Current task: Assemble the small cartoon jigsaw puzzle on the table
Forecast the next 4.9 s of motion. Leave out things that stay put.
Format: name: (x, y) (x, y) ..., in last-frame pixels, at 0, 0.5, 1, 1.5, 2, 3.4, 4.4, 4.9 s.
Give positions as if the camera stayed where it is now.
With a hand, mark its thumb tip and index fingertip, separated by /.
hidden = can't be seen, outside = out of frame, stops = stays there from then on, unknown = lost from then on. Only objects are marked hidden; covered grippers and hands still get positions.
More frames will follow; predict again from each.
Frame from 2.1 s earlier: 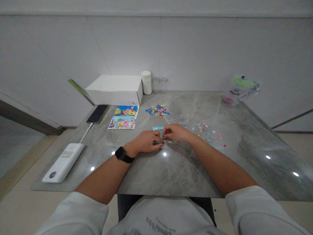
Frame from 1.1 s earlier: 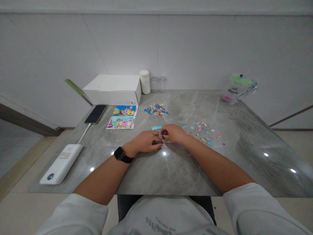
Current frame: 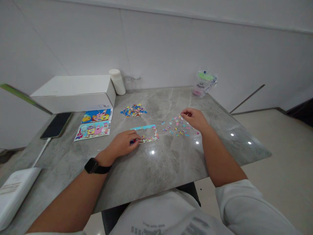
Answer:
left hand: (139, 141)/(141, 141) (133, 131)/(136, 129) (133, 131)/(135, 126) (132, 131)/(136, 127) (133, 132)/(137, 130) stops
right hand: (182, 115)/(181, 116) (183, 121)/(180, 121) (183, 130)/(180, 130) (187, 131)/(182, 130) (183, 130)/(178, 131) (181, 126)/(183, 128) (194, 130)/(192, 129) (184, 124)/(183, 123)

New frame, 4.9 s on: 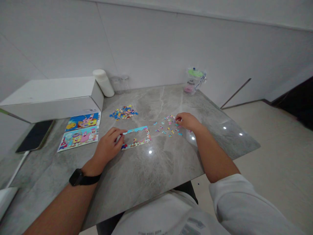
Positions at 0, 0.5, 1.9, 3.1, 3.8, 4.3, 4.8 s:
small pale patterned jigsaw piece: (177, 121) (170, 121) (129, 135) (127, 134) (134, 137) stops
left hand: (124, 136)/(128, 132) (123, 136)/(127, 133) (128, 137)/(127, 137) (127, 135)/(126, 138) (134, 148)/(137, 146) stops
right hand: (177, 122)/(176, 122) (170, 122)/(170, 120) (130, 137)/(131, 131) (127, 135)/(129, 131) (137, 135)/(134, 136) (137, 135)/(135, 136) (138, 125)/(136, 126)

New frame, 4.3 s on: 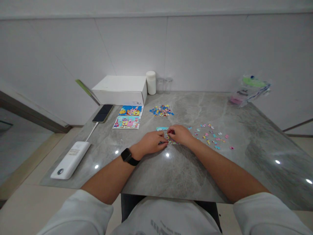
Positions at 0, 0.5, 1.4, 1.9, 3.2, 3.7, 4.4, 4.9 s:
left hand: (167, 145)/(169, 146) (166, 145)/(168, 145) (165, 136)/(165, 136) (164, 135)/(165, 134) (160, 130)/(162, 129) stops
right hand: (170, 134)/(168, 135) (174, 125)/(172, 126) (212, 125)/(210, 126) (211, 130)/(208, 129) (199, 132)/(194, 130) (223, 125)/(220, 123) (218, 131)/(215, 129) (214, 135)/(210, 134)

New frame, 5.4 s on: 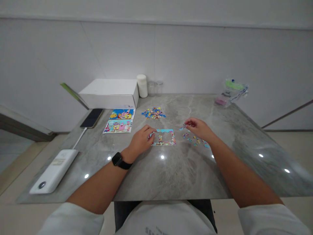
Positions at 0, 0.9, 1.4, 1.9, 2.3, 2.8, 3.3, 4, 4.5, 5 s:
small pink and blue jigsaw piece: (184, 125) (159, 131) (159, 133) (159, 133) (156, 134) (157, 134) stops
right hand: (185, 127)/(185, 125) (160, 133)/(160, 131) (160, 135)/(159, 130) (160, 134)/(159, 133) (159, 135)/(158, 135) (161, 133)/(160, 133) (161, 135)/(158, 134) (161, 135)/(157, 134) (162, 134)/(158, 133) (165, 132)/(162, 132)

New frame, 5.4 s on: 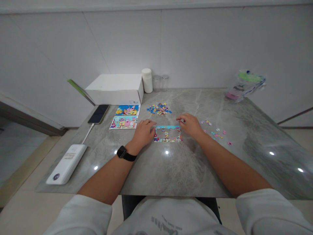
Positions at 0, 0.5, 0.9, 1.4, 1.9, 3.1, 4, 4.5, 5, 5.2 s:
right hand: (180, 122)/(176, 121) (180, 126)/(178, 127) (181, 123)/(178, 124) (206, 113)/(203, 110) (219, 118)/(217, 114) (212, 125)/(211, 126) (208, 130)/(204, 129) (205, 135)/(202, 134) (207, 131)/(202, 130) (208, 134)/(201, 133)

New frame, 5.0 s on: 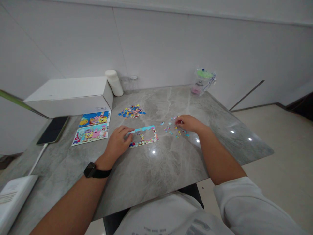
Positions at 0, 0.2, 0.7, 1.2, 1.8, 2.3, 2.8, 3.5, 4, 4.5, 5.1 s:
small yellow jigsaw piece: hidden (175, 127) (176, 126) (164, 124) (140, 131) (138, 130) (138, 131) (140, 135) (139, 139) stops
left hand: (132, 133)/(135, 131) (131, 133)/(135, 131) (131, 133)/(134, 130) (129, 132)/(133, 129) (137, 136)/(137, 130) (137, 136)/(137, 132) (137, 137)/(137, 133) (139, 143)/(135, 139) (139, 144)/(135, 143) (139, 144)/(135, 143) (140, 144)/(139, 141)
right hand: (179, 125)/(176, 126) (180, 128)/(175, 128) (180, 129)/(177, 128) (164, 124)/(164, 124) (141, 131)/(141, 130) (139, 132)/(139, 129) (139, 133)/(138, 131) (141, 136)/(139, 135) (141, 138)/(139, 138) (142, 138)/(139, 138) (144, 135)/(141, 134)

